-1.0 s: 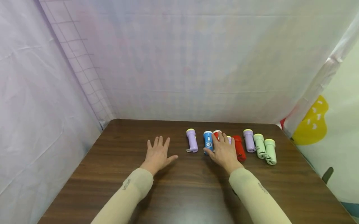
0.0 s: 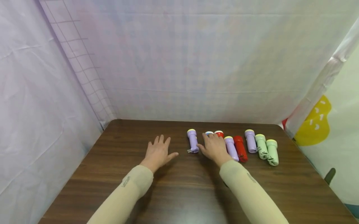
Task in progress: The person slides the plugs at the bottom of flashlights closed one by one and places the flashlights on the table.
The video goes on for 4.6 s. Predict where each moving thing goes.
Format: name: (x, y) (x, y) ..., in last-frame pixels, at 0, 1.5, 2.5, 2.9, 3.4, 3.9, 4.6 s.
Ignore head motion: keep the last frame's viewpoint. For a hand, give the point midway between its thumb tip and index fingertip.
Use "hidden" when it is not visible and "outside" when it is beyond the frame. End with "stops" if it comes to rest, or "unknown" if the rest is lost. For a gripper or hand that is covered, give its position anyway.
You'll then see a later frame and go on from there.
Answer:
purple flashlight with yellow rim: (193, 141) (193, 141) (192, 142) (190, 136) stops
right hand: (199, 139) (192, 142) (193, 143) (191, 139) (187, 138) stops

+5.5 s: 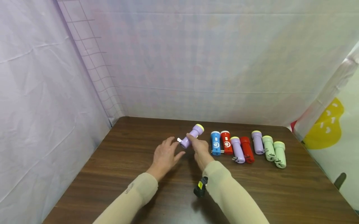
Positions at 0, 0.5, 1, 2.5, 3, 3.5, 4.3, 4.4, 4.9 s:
left hand: (180, 148) (179, 146) (179, 142) (177, 140) (178, 140) (178, 140) stops

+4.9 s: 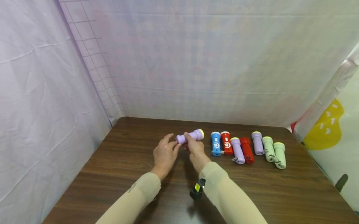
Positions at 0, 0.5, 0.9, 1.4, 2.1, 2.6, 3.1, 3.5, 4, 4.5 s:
purple flashlight with yellow rim: (190, 137) (189, 137) (189, 138) (183, 142) (171, 150) (163, 153) (159, 154) (157, 155) stops
left hand: (178, 143) (177, 144) (174, 142) (165, 138) (150, 136) (144, 136) (141, 136) (140, 137) (139, 138) (142, 139)
right hand: (185, 135) (183, 136) (183, 138) (179, 144) (169, 152) (161, 154) (157, 155) (155, 156) stops

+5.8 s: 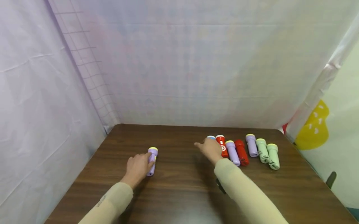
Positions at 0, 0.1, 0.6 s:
right hand: (197, 145) (202, 145) (218, 143)

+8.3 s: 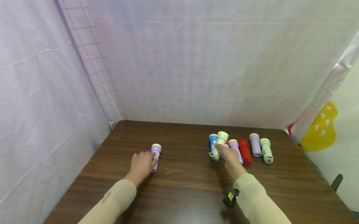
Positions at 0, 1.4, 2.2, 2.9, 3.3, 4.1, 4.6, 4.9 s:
pale green flashlight with yellow rim: (219, 146) (205, 148) (202, 147) (201, 146) (199, 146) (197, 145) stops
left hand: (155, 158) (155, 159) (161, 155) (180, 154) (186, 156) (185, 153) (182, 149) (182, 147)
right hand: (216, 146) (203, 148) (200, 145) (199, 144) (197, 143) (192, 143) stops

